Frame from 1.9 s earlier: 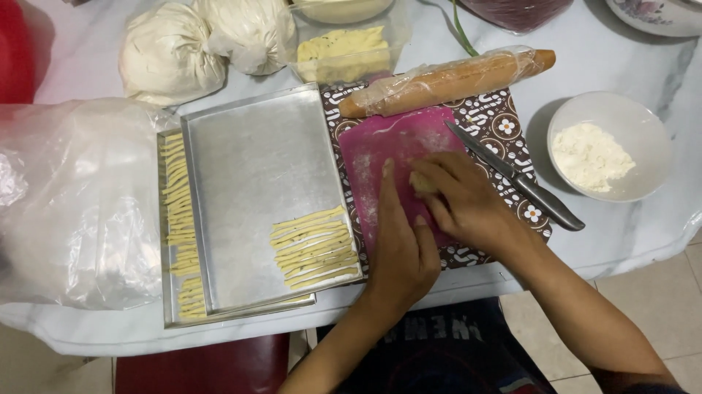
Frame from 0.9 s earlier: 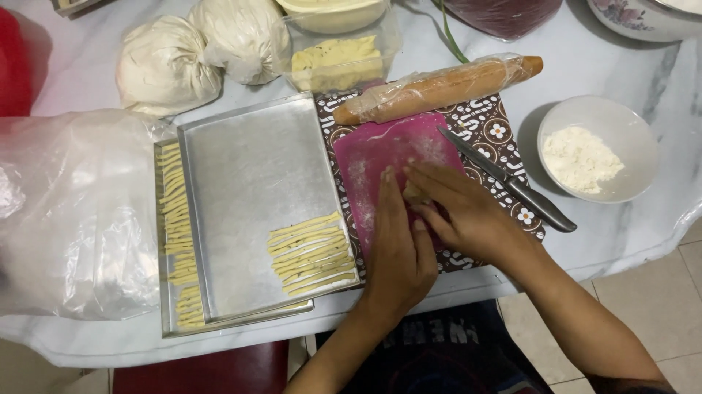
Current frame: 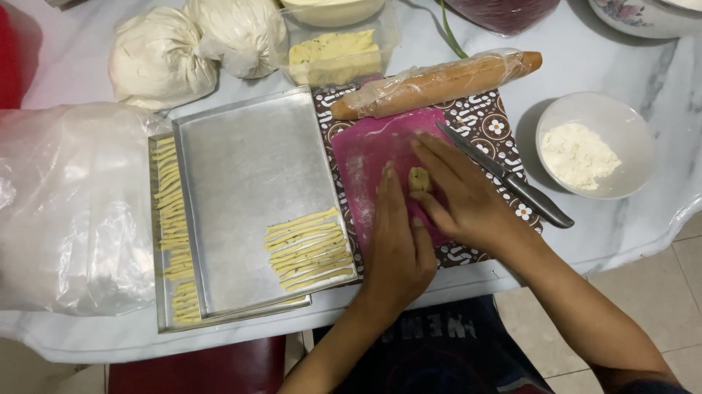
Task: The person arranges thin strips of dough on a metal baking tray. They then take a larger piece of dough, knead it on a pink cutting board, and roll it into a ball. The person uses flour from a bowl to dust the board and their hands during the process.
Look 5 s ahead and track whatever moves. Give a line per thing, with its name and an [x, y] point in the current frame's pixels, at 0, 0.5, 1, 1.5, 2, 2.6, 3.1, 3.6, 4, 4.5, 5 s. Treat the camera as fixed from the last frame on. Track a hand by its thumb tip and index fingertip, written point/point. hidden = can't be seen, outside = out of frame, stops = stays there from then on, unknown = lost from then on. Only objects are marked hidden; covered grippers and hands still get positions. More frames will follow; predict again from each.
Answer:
small yellow dough ball: [419, 181] [421, 182] [423, 183] [435, 178] [448, 180] [385, 197] [381, 205] [381, 207] [380, 211] [381, 211] [400, 200]
left hand: [414, 222]/[396, 172] [402, 221]/[382, 171] [428, 218]/[413, 167] [437, 187]/[438, 166] [457, 186]/[447, 164] [384, 208]/[374, 180] [382, 214]/[378, 188] [381, 215]/[378, 190] [377, 218]/[373, 194] [379, 218]/[374, 193] [405, 208]/[390, 180]
right hand: [412, 192]/[413, 147] [414, 175]/[393, 155] [429, 210]/[420, 180] [567, 157]/[559, 134] [569, 154]/[560, 157] [521, 150]/[516, 146] [420, 243]/[416, 194] [413, 255]/[410, 199] [392, 205]/[387, 159] [394, 225]/[389, 179] [421, 202]/[407, 169]

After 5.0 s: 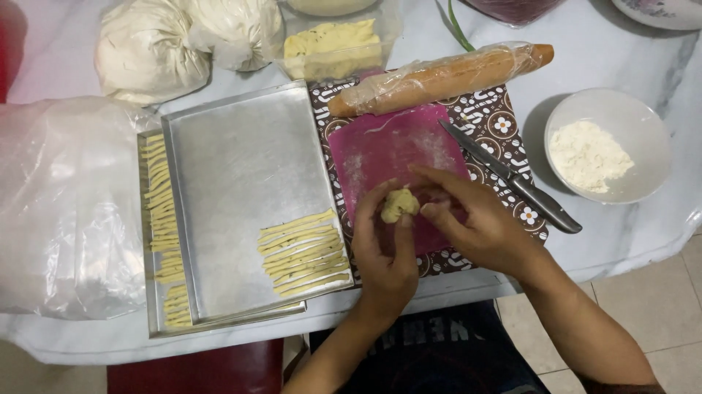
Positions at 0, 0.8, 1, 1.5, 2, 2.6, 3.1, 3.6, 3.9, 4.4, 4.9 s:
small yellow dough ball: [399, 205] [389, 203] [385, 203] [383, 189] [388, 192] [387, 198] [386, 204] [395, 205] [403, 202] [406, 201] [399, 198]
clear plastic container: [338, 39] [338, 39] [338, 39] [332, 36] [350, 39] [378, 55] [383, 84] [386, 106] [385, 105] [386, 108] [388, 114]
large lump of yellow herb dough: [332, 49] [332, 49] [332, 49] [307, 46] [329, 54] [366, 66] [369, 99] [368, 116] [367, 115] [362, 120] [361, 131]
plastic-wrapped wooden rolling pin: [441, 80] [441, 80] [441, 80] [441, 80] [441, 80] [441, 89] [454, 107] [473, 112] [473, 101] [471, 100] [462, 99]
left hand: [404, 213]/[389, 183] [392, 202]/[394, 176] [387, 199]/[392, 182] [393, 189]/[393, 166] [399, 192]/[401, 172] [400, 199]/[400, 176] [397, 202]/[398, 183] [408, 203]/[412, 187] [414, 201]/[421, 185] [419, 201]/[425, 188] [412, 196]/[418, 184]
right hand: [422, 206]/[408, 170] [418, 205]/[404, 176] [413, 109]/[398, 87] [312, 45]/[290, 50] [348, 60]/[372, 70] [405, 84]/[406, 84] [403, 128]/[398, 122] [398, 149]/[388, 138] [402, 125]/[395, 127] [386, 126]/[365, 114] [376, 151]/[343, 137]

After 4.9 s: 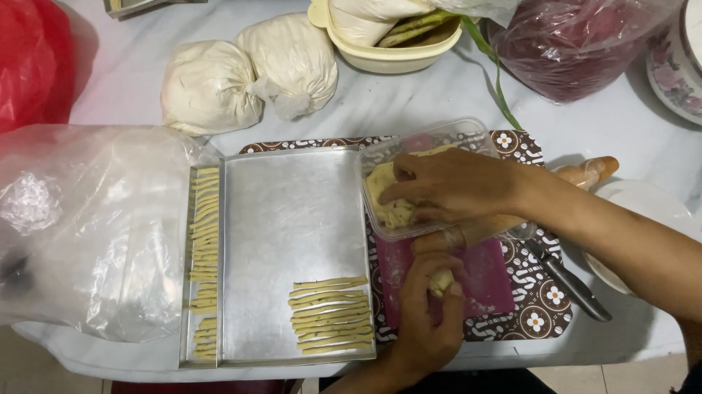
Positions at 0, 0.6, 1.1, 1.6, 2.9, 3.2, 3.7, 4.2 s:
small yellow dough ball: [441, 282] [431, 274] [433, 274] [433, 274] [430, 271] stops
large lump of yellow herb dough: [399, 190] [397, 190] [405, 178] [405, 179] [404, 185] [404, 182] [411, 179] [413, 177]
left hand: [454, 284]/[461, 273] [446, 277]/[410, 225] [449, 277]/[412, 226] [447, 277]/[407, 226] [444, 272]/[410, 222] [443, 271]/[413, 221] [441, 267]/[409, 218] [444, 266]/[412, 215]
right hand: [415, 220]/[386, 202] [409, 223]/[402, 202] [400, 212]/[397, 190] [406, 204]/[392, 191] [411, 222]/[403, 195] [411, 205]/[417, 202] [417, 190]/[409, 193] [451, 214]/[406, 197]

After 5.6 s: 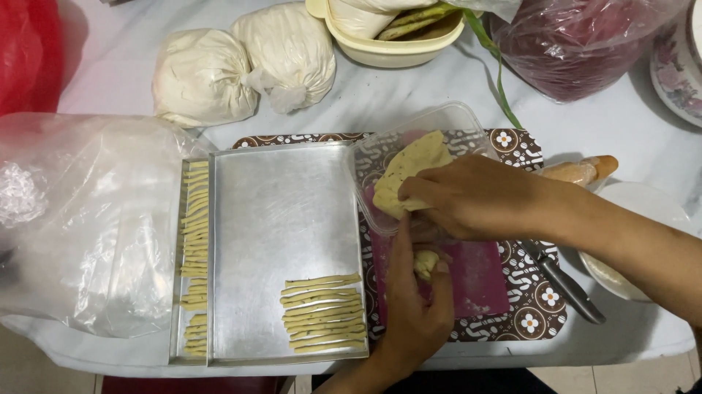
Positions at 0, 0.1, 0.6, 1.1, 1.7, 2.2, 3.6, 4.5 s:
small yellow dough ball: [427, 264] [428, 264] [431, 262] [432, 261] [434, 263] [434, 262] [454, 314] hidden
clear plastic container: [419, 169] [420, 171] [416, 174] [415, 173] [417, 173] [417, 173] [426, 181] [426, 181]
large lump of yellow herb dough: [409, 173] [410, 176] [407, 177] [409, 178] [411, 181] [411, 181] [420, 193] [420, 193]
small ragged piece of yellow dough: hidden hidden hidden [435, 212] [454, 200] [499, 205] hidden hidden
left hand: [440, 262]/[406, 211] [443, 264]/[403, 210] [446, 261]/[397, 208] [446, 258]/[413, 205] [448, 262]/[408, 209] [446, 261]/[412, 208] [402, 302]/[417, 239] [462, 333]/[458, 284]
right hand: [437, 211]/[413, 205] [430, 213]/[410, 205] [425, 224]/[421, 215] [430, 219]/[408, 217] [448, 217]/[433, 219] [511, 214]/[493, 217] [438, 325]/[429, 287] outside/[409, 296]

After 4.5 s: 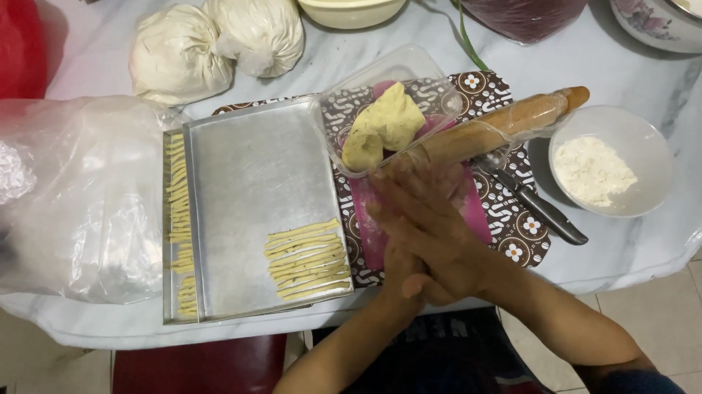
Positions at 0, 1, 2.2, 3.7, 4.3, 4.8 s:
left hand: [437, 253]/[435, 218] [429, 234]/[428, 211] [363, 295]/[390, 250] [425, 203]/[434, 170] [416, 234]/[433, 223] [381, 200]/[399, 153]
right hand: [414, 297]/[374, 210] [404, 325]/[358, 245] [422, 272]/[378, 197] [429, 261]/[399, 194] [413, 284]/[375, 219] [411, 288]/[376, 220]

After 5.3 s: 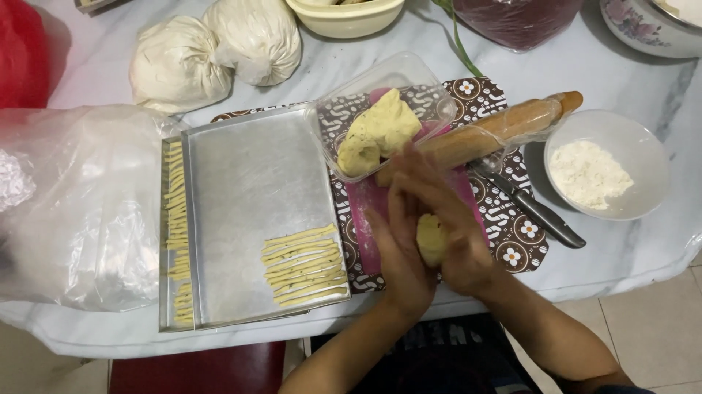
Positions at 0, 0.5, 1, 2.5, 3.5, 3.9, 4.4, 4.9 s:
small yellow dough ball: [431, 239] [419, 248] [443, 233] [430, 231] [431, 239] hidden hidden hidden
left hand: [364, 206]/[405, 159] [345, 198]/[408, 157] [419, 204]/[418, 161] [371, 207]/[406, 158] [394, 196]/[409, 155] [418, 222]/[419, 183] [435, 210]/[435, 164] [436, 219]/[437, 175]
right hand: [456, 230]/[404, 171] [407, 264]/[387, 213] [485, 208]/[422, 171] [423, 237]/[412, 189] [443, 242]/[413, 167] [416, 265]/[375, 202] [438, 270]/[403, 205] [441, 283]/[400, 206]

